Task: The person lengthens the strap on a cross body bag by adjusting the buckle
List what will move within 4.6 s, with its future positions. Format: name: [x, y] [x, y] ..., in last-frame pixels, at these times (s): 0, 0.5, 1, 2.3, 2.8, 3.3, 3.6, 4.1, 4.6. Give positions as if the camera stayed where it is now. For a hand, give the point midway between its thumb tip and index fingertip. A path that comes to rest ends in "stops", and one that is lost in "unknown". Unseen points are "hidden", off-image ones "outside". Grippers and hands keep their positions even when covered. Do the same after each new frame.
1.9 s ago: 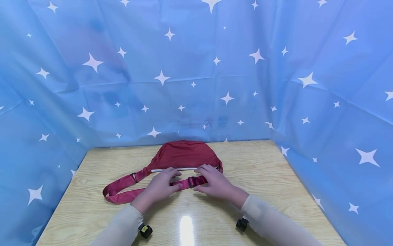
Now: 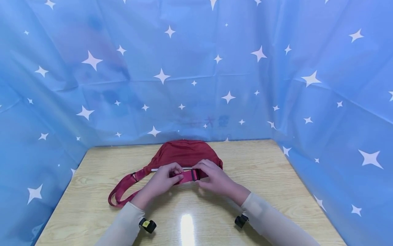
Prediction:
left hand: [188, 175] [191, 173] [194, 172] [193, 175] [184, 178] [188, 177] [192, 176] [194, 175] [196, 176]

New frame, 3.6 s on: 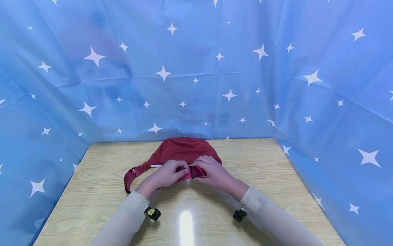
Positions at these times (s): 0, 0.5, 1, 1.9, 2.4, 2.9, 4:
right hand: [197, 174] [197, 173] [198, 171] [199, 170] [196, 170] [201, 166] [198, 166]

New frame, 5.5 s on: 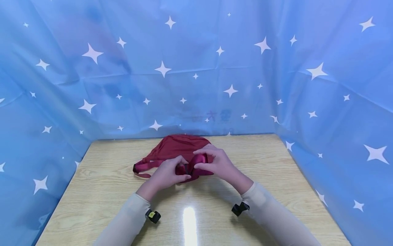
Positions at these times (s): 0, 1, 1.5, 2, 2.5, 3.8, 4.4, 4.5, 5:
right hand: [199, 161] [217, 164] [217, 170] [225, 167] [210, 168] [221, 167] [199, 167] stops

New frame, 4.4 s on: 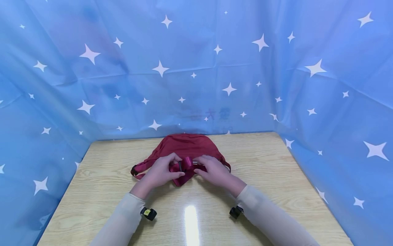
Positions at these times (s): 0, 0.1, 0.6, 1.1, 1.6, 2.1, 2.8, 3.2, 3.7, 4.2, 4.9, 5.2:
right hand: [198, 166] [197, 166] [198, 166] [206, 166] [218, 162] [201, 166] [193, 168] [193, 169] [193, 170] [192, 170] [194, 167] [195, 167]

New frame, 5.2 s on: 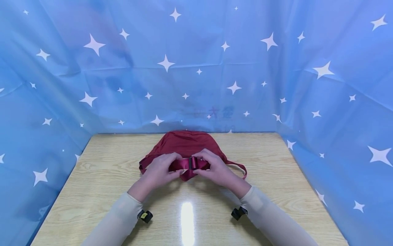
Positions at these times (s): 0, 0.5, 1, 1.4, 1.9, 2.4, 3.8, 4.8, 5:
left hand: [188, 166] [191, 166] [193, 166] [190, 165] [190, 165] [195, 163] [191, 166] [196, 165] [196, 165]

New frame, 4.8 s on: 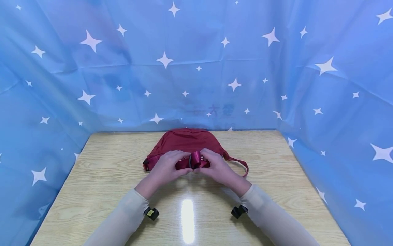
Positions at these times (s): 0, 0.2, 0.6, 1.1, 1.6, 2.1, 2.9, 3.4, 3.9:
left hand: [196, 164] [196, 164] [197, 164] [192, 164] [191, 165] [191, 166] [186, 166] stops
right hand: [199, 166] [198, 165] [194, 163] [199, 159] [198, 161] [194, 167] [203, 163] [209, 161] [221, 168]

